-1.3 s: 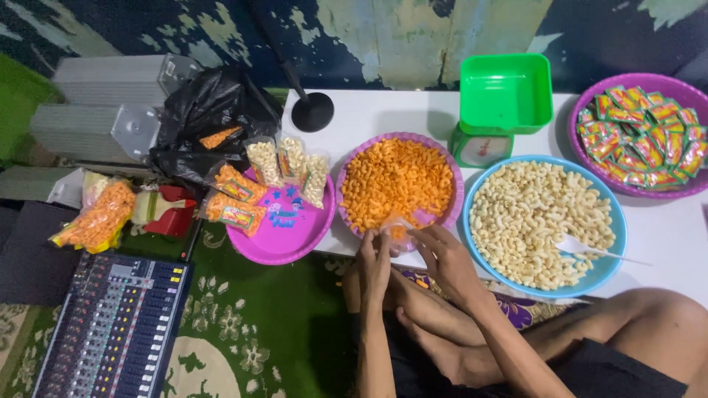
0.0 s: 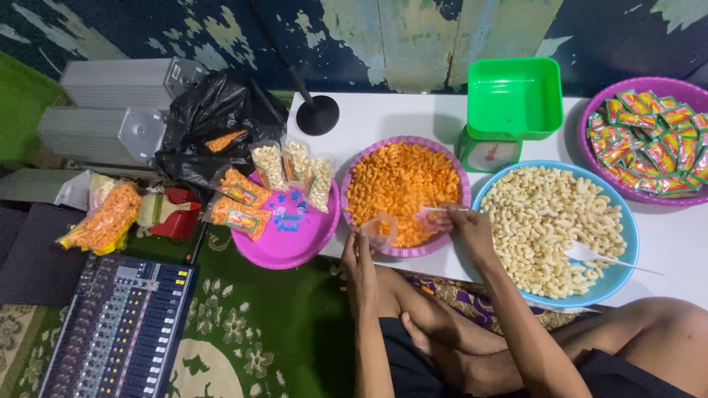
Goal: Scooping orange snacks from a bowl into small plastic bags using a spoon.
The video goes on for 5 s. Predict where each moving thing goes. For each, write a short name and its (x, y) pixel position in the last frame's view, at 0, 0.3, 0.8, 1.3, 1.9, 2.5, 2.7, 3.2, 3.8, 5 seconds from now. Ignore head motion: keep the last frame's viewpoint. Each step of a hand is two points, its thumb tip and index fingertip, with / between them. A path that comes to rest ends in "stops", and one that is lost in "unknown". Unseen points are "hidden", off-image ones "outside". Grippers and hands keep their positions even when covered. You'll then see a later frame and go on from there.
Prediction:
small clear plastic bag: (379, 231) (381, 229) (383, 231) (383, 232) (388, 233) (393, 239) (396, 239) (397, 237) (380, 233) (384, 235)
white plastic spoon: (436, 211) (437, 215) (435, 214) (436, 212) (415, 225) (423, 223) (426, 222) (432, 220) (436, 217) (431, 222)
left hand: (363, 231)/(363, 224) (366, 229)/(375, 232) (367, 229)/(375, 234) (369, 227)/(376, 235) (374, 227)/(380, 228) (383, 232)/(387, 241) (385, 230)/(390, 239) (388, 232)/(387, 239) (367, 229)/(373, 232) (369, 229)/(376, 231)
right hand: (440, 196)/(437, 216) (451, 204)/(444, 219) (459, 209)/(449, 216) (465, 207)/(454, 215) (435, 231)/(427, 226) (420, 252)/(408, 243) (423, 249)/(410, 239) (473, 222)/(462, 225) (440, 215)/(440, 230) (467, 215)/(455, 222)

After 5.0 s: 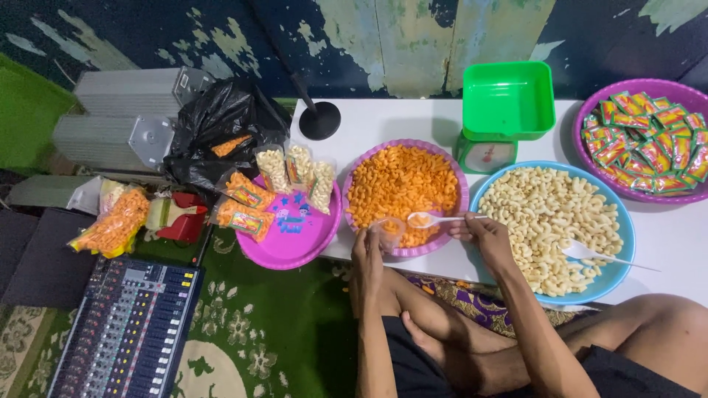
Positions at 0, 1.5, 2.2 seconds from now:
left hand: (373, 226)/(380, 228) (389, 236)/(390, 233) (392, 234)/(397, 235)
right hand: (470, 213)/(459, 220) (420, 248)/(410, 240) (427, 249)/(415, 239)

